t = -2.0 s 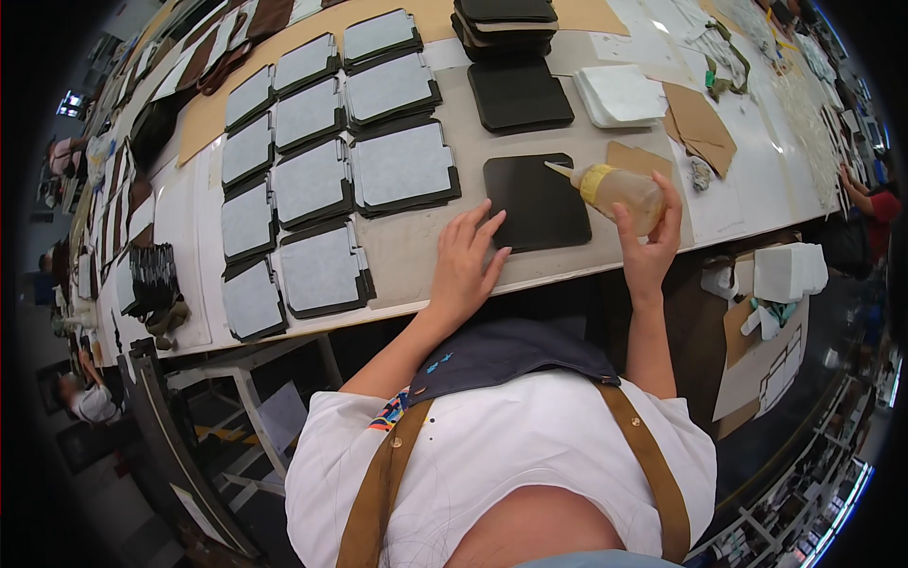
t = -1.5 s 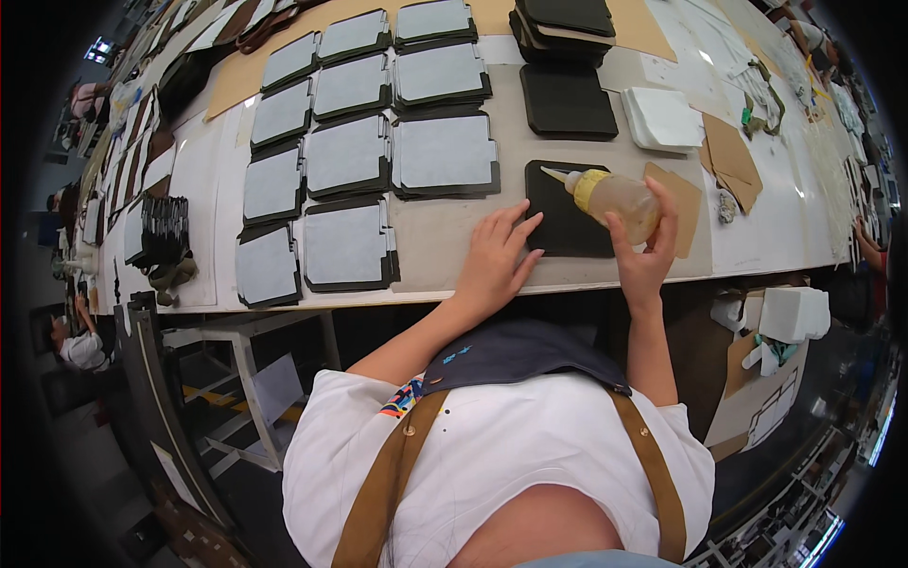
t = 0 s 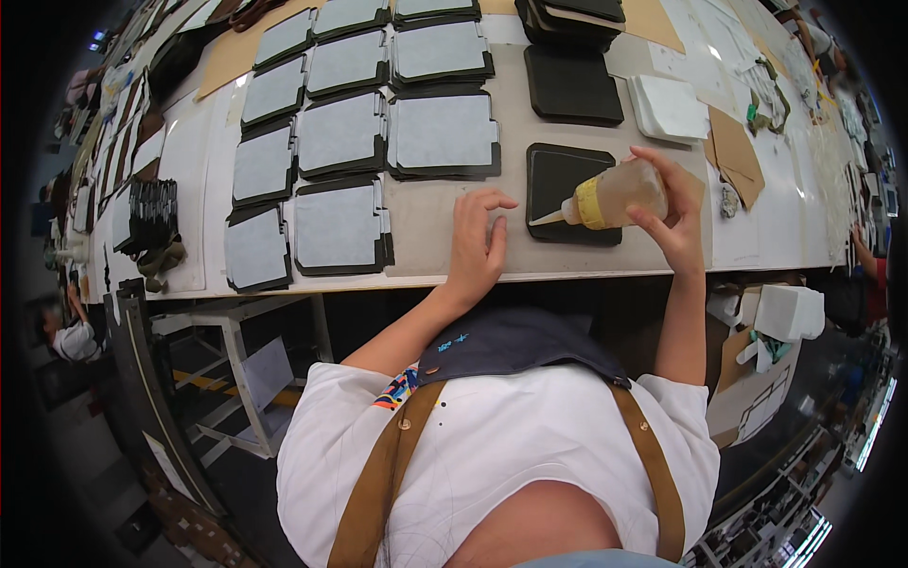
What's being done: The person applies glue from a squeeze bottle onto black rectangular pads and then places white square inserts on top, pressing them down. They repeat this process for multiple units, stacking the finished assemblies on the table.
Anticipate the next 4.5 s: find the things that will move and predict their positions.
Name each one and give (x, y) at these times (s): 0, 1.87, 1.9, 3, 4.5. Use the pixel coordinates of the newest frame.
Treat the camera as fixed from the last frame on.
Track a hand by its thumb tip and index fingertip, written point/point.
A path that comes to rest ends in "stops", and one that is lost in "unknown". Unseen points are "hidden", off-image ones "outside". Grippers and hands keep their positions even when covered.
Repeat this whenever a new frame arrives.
glue squeeze bottle with yellow band: (616, 196) (707, 187) (707, 188) (707, 214) (665, 289)
right hand: (628, 209)/(640, 148) (699, 188)/(720, 154) (698, 189)/(719, 154) (698, 217)/(716, 177) (607, 302)/(673, 280)

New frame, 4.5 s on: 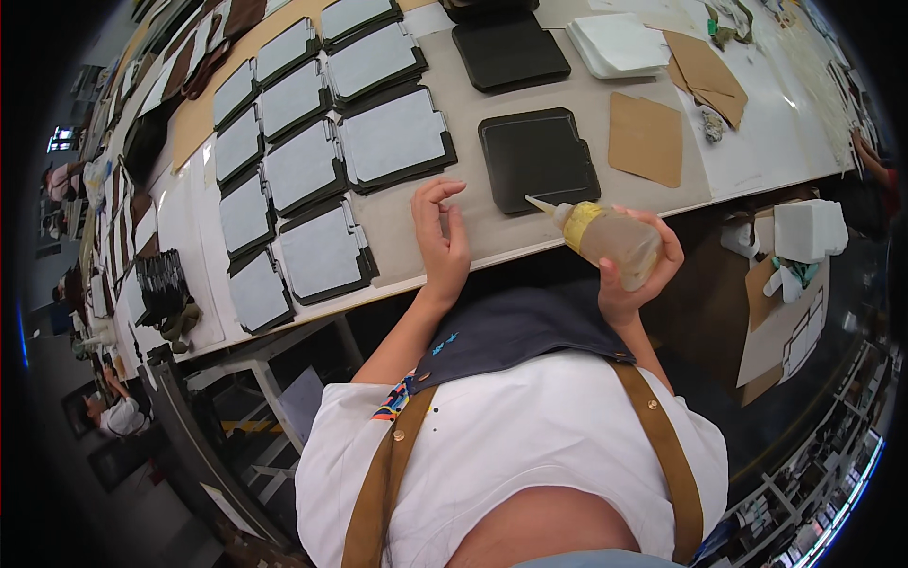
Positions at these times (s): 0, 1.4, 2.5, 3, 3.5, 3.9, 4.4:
glue squeeze bottle with yellow band: (607, 239) (705, 180) stops
white square insert: (620, 43) (618, 37) (595, 31) (677, 26) (548, 164) (549, 160) (536, 153)
left hand: (454, 211)/(458, 187) (457, 210)/(464, 191) (589, 80)/(604, 61) (642, 82)/(634, 55) (514, 124)/(525, 127) (516, 173)/(495, 126) (512, 181)/(504, 153)
right hand: (593, 263)/(662, 223) (610, 57)/(615, 57) (597, 34)/(598, 37) (687, 56)/(694, 53) (584, 141)/(589, 144) (588, 150)/(591, 155) (567, 140)/(577, 142)

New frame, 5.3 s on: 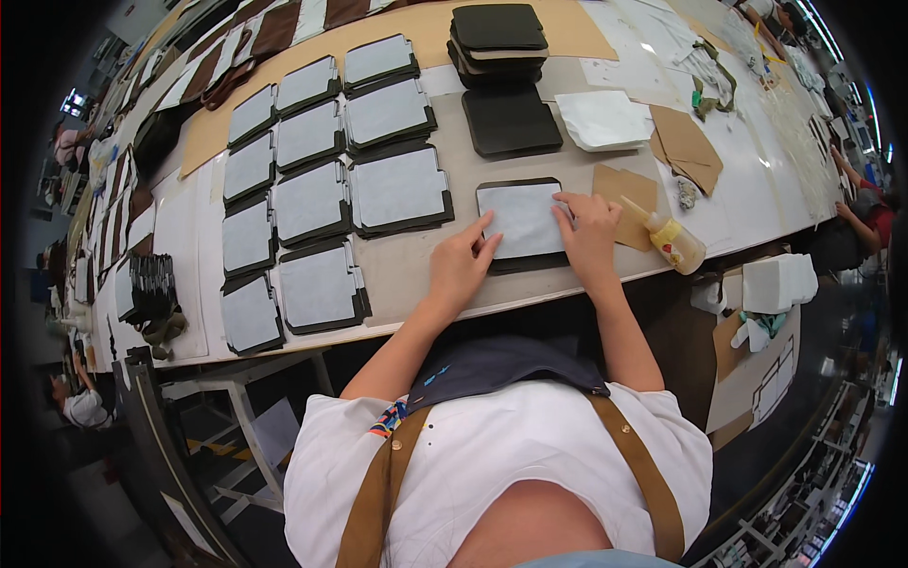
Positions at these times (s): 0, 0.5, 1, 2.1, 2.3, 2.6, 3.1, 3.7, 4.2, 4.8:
black rectangular pad: (522, 224) (522, 224) (522, 224) (522, 224) (522, 224) (522, 224) (519, 238) (322, 95) (311, 87) (308, 86)
white square insert: (522, 220) (523, 221) (521, 220) (521, 220) (521, 220) (521, 220) (519, 234) (322, 93) (311, 85) (306, 84)
left hand: (498, 240)/(490, 218) (494, 245)/(487, 219) (496, 236)/(486, 190) (471, 273)/(476, 257) (460, 266)/(467, 259) (462, 267)/(468, 260) (492, 224)/(491, 225) (288, 86)/(293, 89) (288, 85)/(290, 80) (481, 264)/(477, 227)
right hand: (556, 210)/(558, 199) (560, 212)/(563, 201) (538, 243)/(559, 187) (554, 263)/(555, 259) (560, 264)/(558, 263) (560, 264)/(558, 263) (558, 277)/(555, 272) (584, 245)/(584, 234) (595, 253)/(597, 235) (679, 248)/(692, 231)

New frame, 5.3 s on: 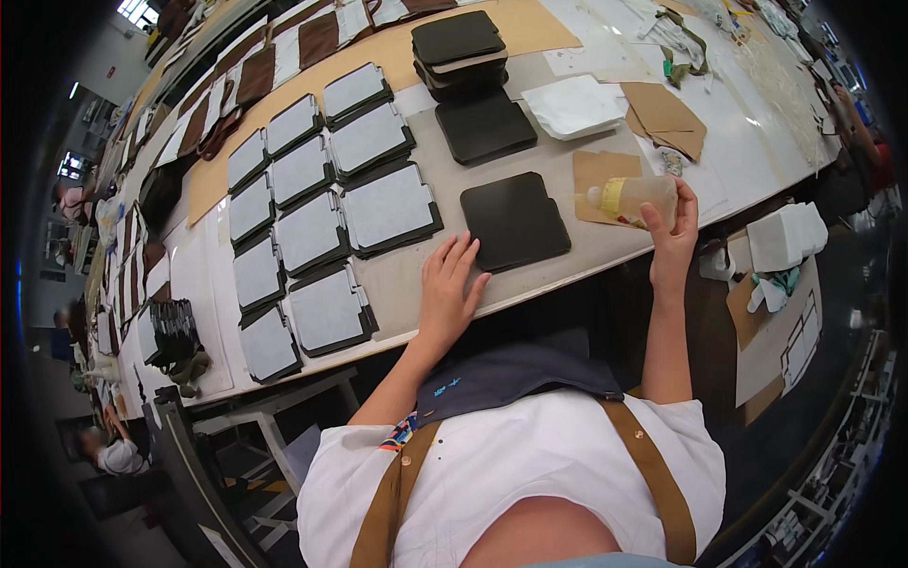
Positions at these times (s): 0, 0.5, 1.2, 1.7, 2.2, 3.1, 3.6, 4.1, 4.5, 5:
glue squeeze bottle with yellow band: (636, 200) (609, 195) (601, 199) (553, 204) (520, 180) (515, 180) (619, 148) (608, 146) (603, 152) (610, 165)
left hand: (482, 276)/(475, 241) (483, 278)/(479, 248) (481, 279)/(479, 249) (481, 278)/(480, 247) (479, 278)/(479, 246) (458, 273)/(464, 256) (452, 272)/(461, 256) stops
right hand: (646, 203)/(673, 176) (616, 200)/(653, 179) (599, 208)/(639, 182) (551, 218)/(592, 181) (534, 196)/(560, 140) (536, 186)/(537, 130) (646, 148)/(624, 131) (618, 147)/(631, 115) (612, 156)/(625, 116) (618, 173)/(631, 129)

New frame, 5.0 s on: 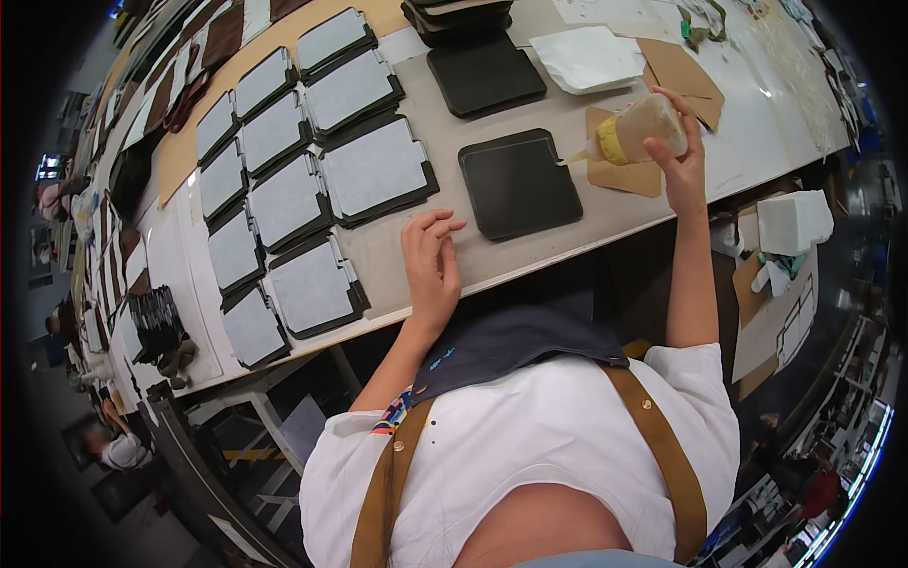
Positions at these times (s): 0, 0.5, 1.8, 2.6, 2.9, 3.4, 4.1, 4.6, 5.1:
glue squeeze bottle with yellow band: (637, 132) (648, 143) (661, 244) (595, 264) (598, 242) (685, 183) (684, 191) stops
white square insert: (587, 58) (587, 58) (587, 58) (587, 58) (587, 58) (587, 58) (584, 53) (721, 44) (520, 153)
left hand: (447, 238)/(459, 225) (447, 238)/(459, 225) (444, 238)/(454, 224) (438, 239)/(450, 223) (436, 240)/(449, 223) (437, 240)/(451, 224) (538, 102)/(562, 79) (584, 83)/(583, 53) (490, 136)/(503, 134)
right hand: (642, 140)/(656, 93) (651, 152)/(663, 103) (669, 254)/(700, 229) (582, 286)/(648, 247) (629, 260)/(644, 222) (662, 148)/(684, 131) (567, 69)/(582, 72) (711, 42)/(711, 52) (574, 147)/(583, 144)

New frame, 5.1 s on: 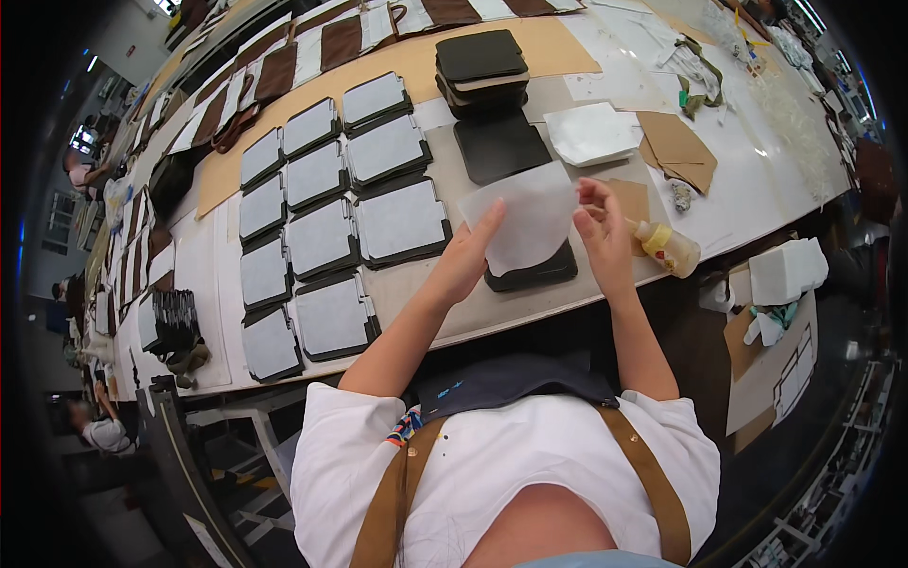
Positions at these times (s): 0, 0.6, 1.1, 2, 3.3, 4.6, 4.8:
black rectangular pad: (528, 256) (528, 256) (528, 256) (528, 256) (528, 256) (516, 245) (516, 240)
white square insert: (522, 217) (529, 244) (521, 240) stops
left hand: (498, 202)/(511, 201) (501, 261)/(494, 225) (491, 256)/(488, 234) (492, 257)/(487, 237) (503, 317)/(507, 264) (469, 294)/(475, 274) (469, 285)/(474, 275)
right hand: (567, 212)/(576, 209) (562, 229)/(568, 230) (550, 228)/(559, 228) (551, 232)/(551, 223) (540, 310)/(549, 248) (536, 282)/(538, 271) (540, 273)/(541, 270)

